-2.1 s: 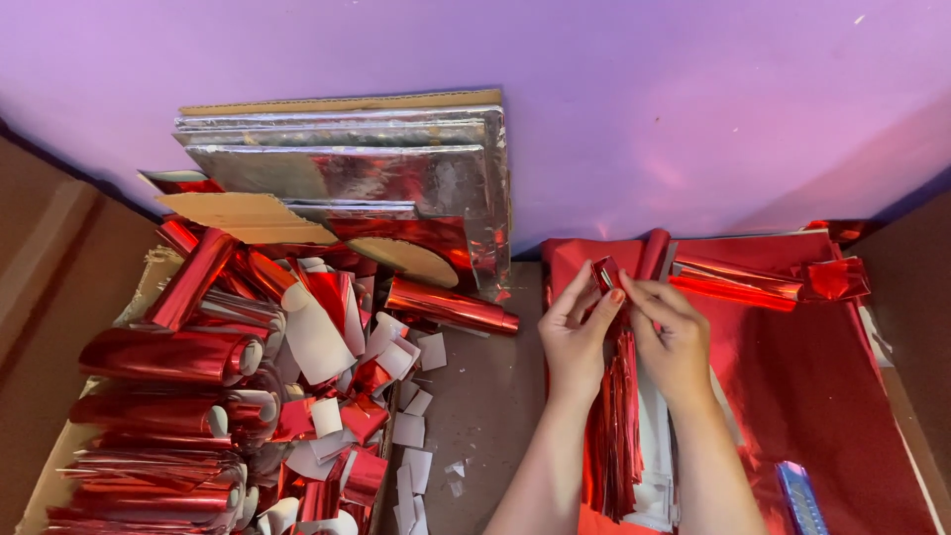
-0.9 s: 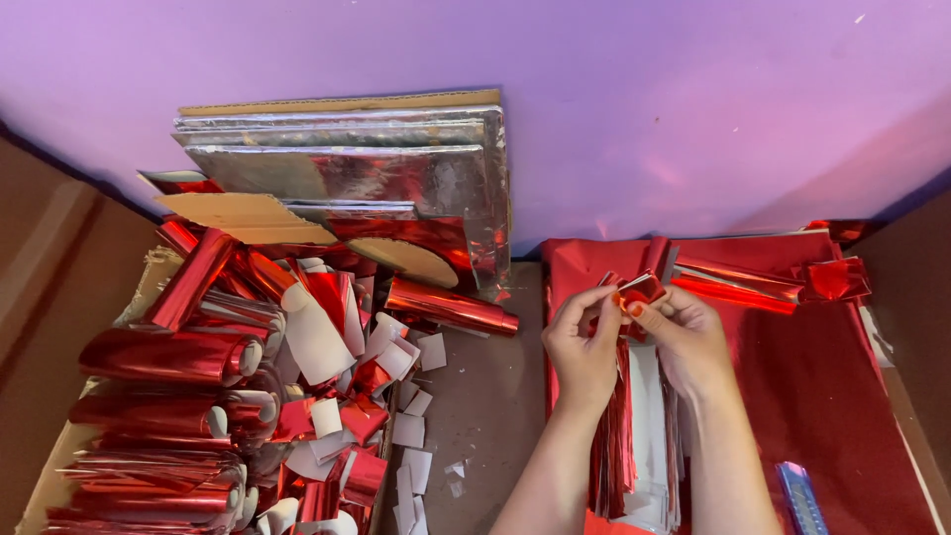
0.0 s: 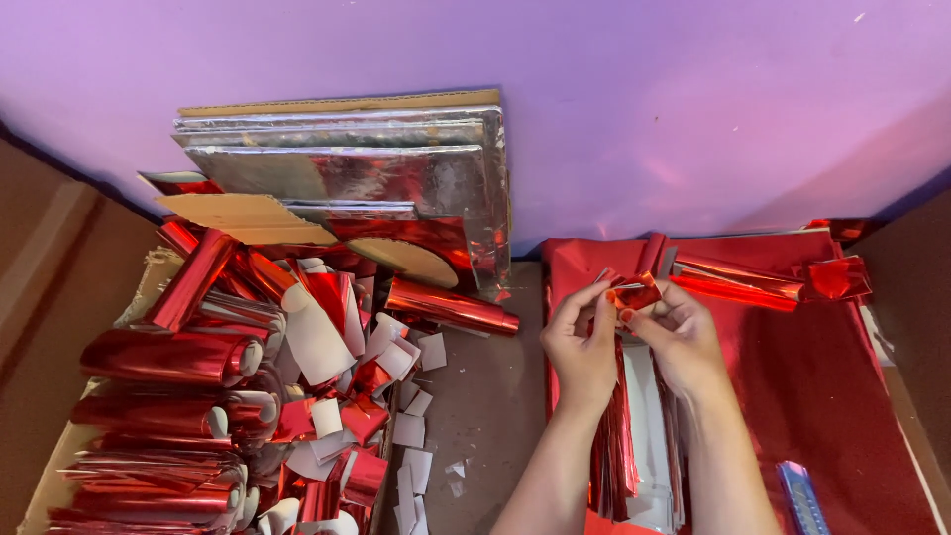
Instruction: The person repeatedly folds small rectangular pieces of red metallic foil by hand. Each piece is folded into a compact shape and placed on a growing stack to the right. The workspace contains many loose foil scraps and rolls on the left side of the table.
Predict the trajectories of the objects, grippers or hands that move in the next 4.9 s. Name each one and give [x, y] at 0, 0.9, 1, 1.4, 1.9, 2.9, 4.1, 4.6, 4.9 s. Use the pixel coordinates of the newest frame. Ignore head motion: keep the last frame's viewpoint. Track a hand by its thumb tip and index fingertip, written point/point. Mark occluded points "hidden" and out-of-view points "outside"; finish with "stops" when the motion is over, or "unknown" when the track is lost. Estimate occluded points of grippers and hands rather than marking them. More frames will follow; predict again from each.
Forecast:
small folded red foil piece: [636, 294] [722, 255] [705, 251] [742, 251] stops
curled red foil sheet: [654, 254] [654, 254] [660, 275] [665, 271] [660, 301] [638, 305] [637, 298] [648, 310] [632, 297]
left hand: [609, 293]/[611, 279] [651, 329]/[640, 300] [653, 332]/[641, 305] [692, 363]/[631, 261] [645, 309]/[637, 305] [603, 302]/[603, 290] [630, 306]/[616, 273] [644, 302]/[639, 285] [607, 292]/[598, 272]
right hand: [615, 314]/[624, 293] [658, 301]/[730, 264] [629, 353]/[714, 258] [664, 296]/[697, 254] [646, 322]/[657, 295] [638, 332]/[647, 314] [642, 301]/[670, 268] [655, 295]/[655, 285] [639, 311]/[642, 315]

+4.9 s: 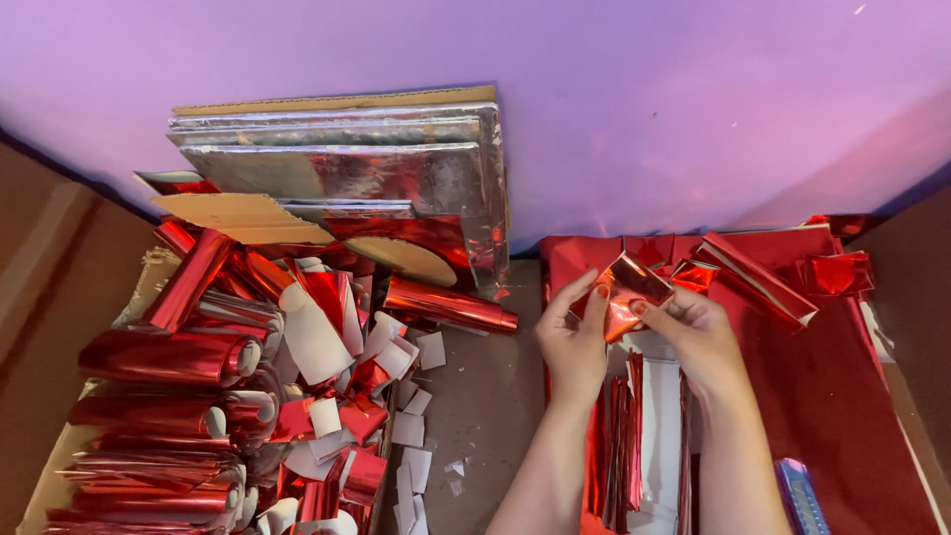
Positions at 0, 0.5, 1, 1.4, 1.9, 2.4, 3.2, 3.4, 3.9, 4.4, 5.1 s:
curled red foil sheet: [630, 294] [623, 294] [658, 298] [625, 285] [633, 281] [663, 305] [628, 272] [624, 275] [621, 280] [640, 271] [648, 270]
left hand: [606, 289]/[597, 270] [597, 288]/[587, 273] [630, 295]/[624, 283] [607, 289]/[591, 275] [625, 291]/[626, 262] [650, 306]/[652, 266] [620, 288]/[614, 268] [625, 285]/[613, 263] [628, 294]/[620, 273] [626, 290]/[616, 274] [620, 289]/[620, 273]
right hand: [639, 308]/[641, 313] [636, 306]/[635, 310] [669, 323]/[668, 331] [645, 287]/[637, 293] [663, 286]/[648, 296] [682, 274]/[661, 292] [661, 289]/[645, 270] [657, 297]/[659, 253] [638, 304]/[628, 289] [634, 295]/[636, 300] [645, 306]/[644, 300]

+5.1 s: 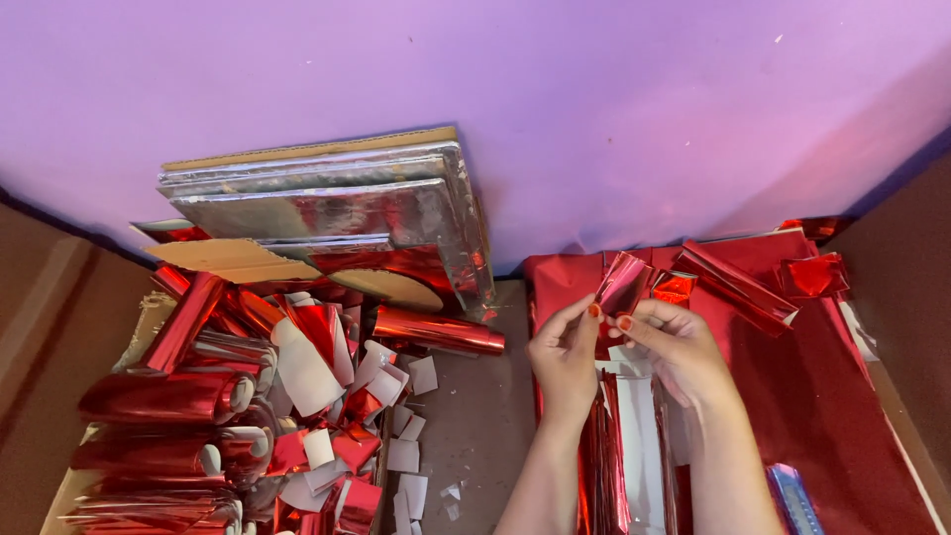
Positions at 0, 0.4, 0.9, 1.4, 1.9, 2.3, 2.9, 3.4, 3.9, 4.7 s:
curled red foil sheet: [621, 288] [620, 292] [610, 289] [614, 295] [631, 302] [638, 316] [608, 320] [606, 311] [595, 308] [619, 303]
left hand: [594, 310]/[593, 294] [595, 310]/[593, 295] [583, 308]/[581, 294] [588, 314]/[589, 295] [611, 326]/[614, 296] [628, 350]/[617, 293] [591, 303]/[605, 288] [587, 300]/[601, 287] [591, 307]/[581, 285] [613, 315]/[601, 304]
right hand: [622, 324]/[621, 318] [613, 322]/[617, 317] [624, 328]/[625, 301] [626, 312]/[624, 300] [654, 285]/[644, 313] [670, 290]/[658, 324] [623, 327]/[611, 312] [626, 322]/[613, 307] [617, 320]/[597, 296] [628, 308]/[625, 296]

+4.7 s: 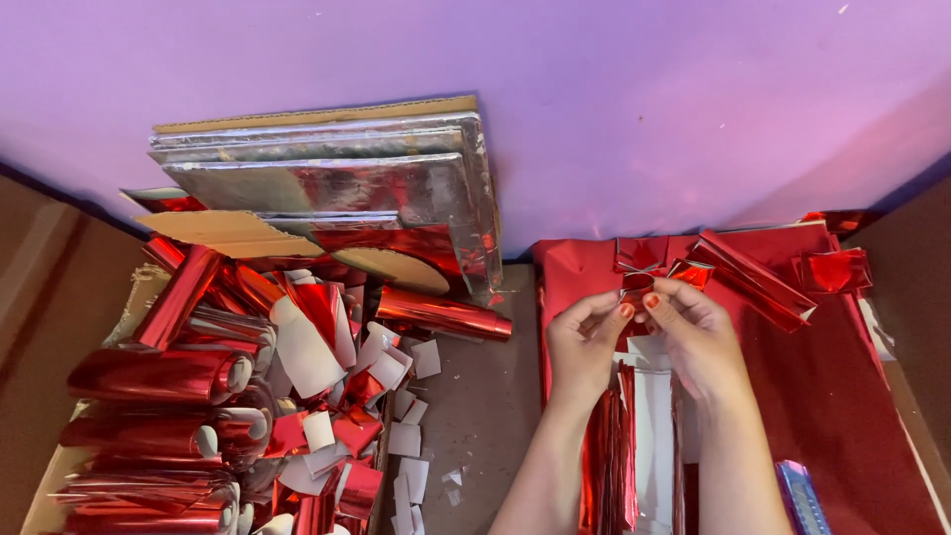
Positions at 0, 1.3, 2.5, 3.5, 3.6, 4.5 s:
curled red foil sheet: [637, 293] [616, 285] hidden hidden hidden hidden
long red foil strip: [753, 278] [753, 279] [631, 277] [663, 292] [645, 300] [647, 309]
left hand: [630, 305]/[617, 292] [642, 302]/[594, 269] [630, 302]/[607, 260] [636, 315]/[623, 324] [642, 324]/[588, 274] [614, 297]/[621, 278]
right hand: [646, 298]/[642, 284] [662, 306]/[700, 269] [645, 298]/[641, 304] [674, 310]/[687, 297] [656, 314]/[675, 306] [661, 297]/[668, 283]

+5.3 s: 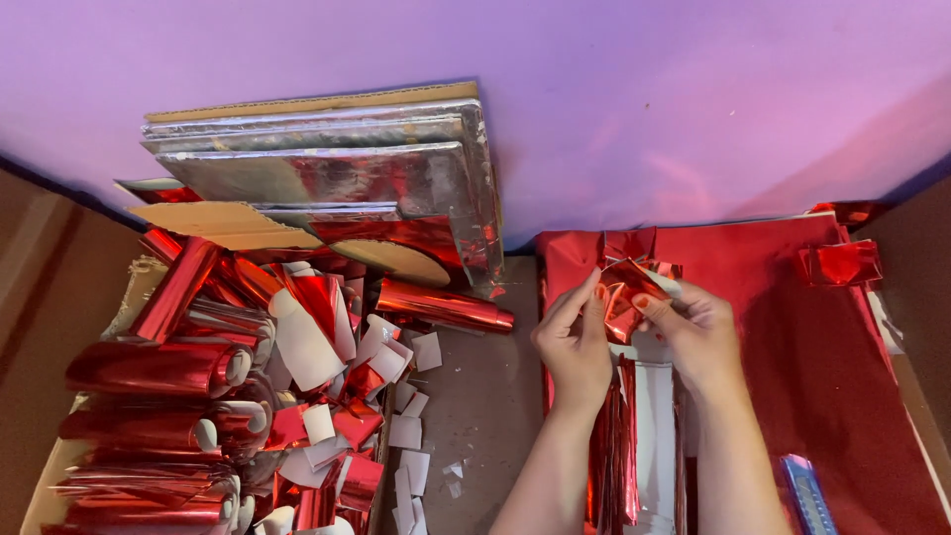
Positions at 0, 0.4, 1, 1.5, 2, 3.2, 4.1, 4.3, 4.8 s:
long red foil strip: [632, 297] [636, 292] [610, 280] [626, 286] [629, 271] [652, 276] [637, 279] [631, 280] [660, 292]
left hand: [592, 291]/[595, 269] [601, 294]/[604, 272] [575, 289]/[569, 269] [590, 284]/[585, 266] [615, 283]/[602, 272] [621, 292]/[615, 280] [610, 295]/[597, 279] [614, 296]/[603, 277] [644, 305]/[634, 283]
right hand: [637, 296]/[639, 297] [677, 270]/[664, 308] [602, 322]/[612, 350] [645, 293]/[644, 274] [666, 283]/[649, 272] [645, 300]/[646, 289] [628, 317]/[638, 279] [659, 294]/[655, 281] [700, 267]/[671, 295]

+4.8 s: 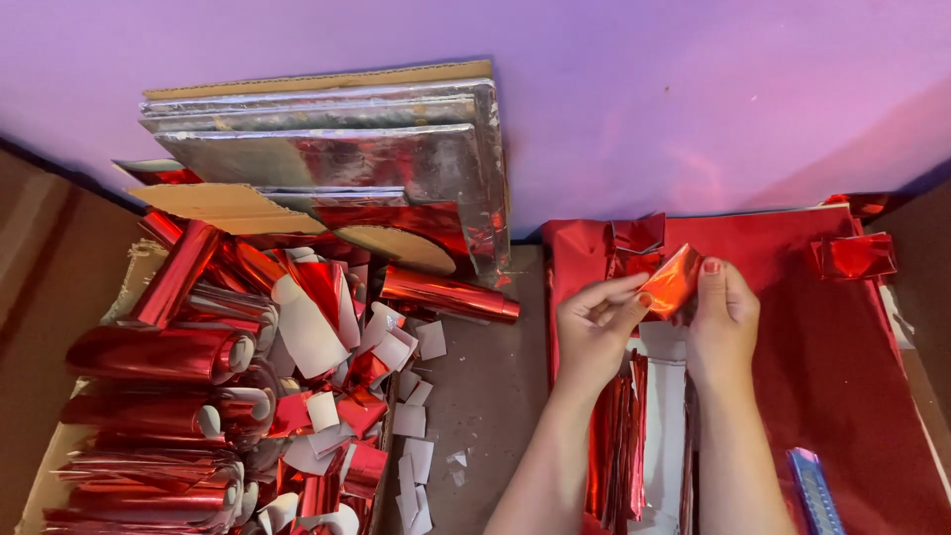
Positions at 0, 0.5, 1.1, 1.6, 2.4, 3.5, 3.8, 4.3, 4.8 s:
long red foil strip: [670, 282] [649, 280] [633, 275] [620, 270] [647, 269] [650, 290] [657, 290] [695, 231] [695, 231]
white-backed foil strip: hidden hidden hidden hidden hidden hidden hidden [689, 343] [682, 320]
left hand: [654, 295]/[644, 273] [628, 287]/[622, 262] [621, 282]/[609, 260] [609, 274]/[593, 254] [631, 280]/[625, 265] [631, 292]/[630, 281] [646, 297]/[641, 282] [685, 349]/[676, 313] [648, 288]/[650, 285]
right hand: [711, 258]/[681, 285] [666, 284]/[666, 277] [653, 282]/[642, 266] [646, 290]/[633, 264] [655, 278]/[650, 272] [668, 273]/[651, 298] [673, 269]/[666, 302] [739, 263]/[761, 237] [935, 422]/[931, 302]

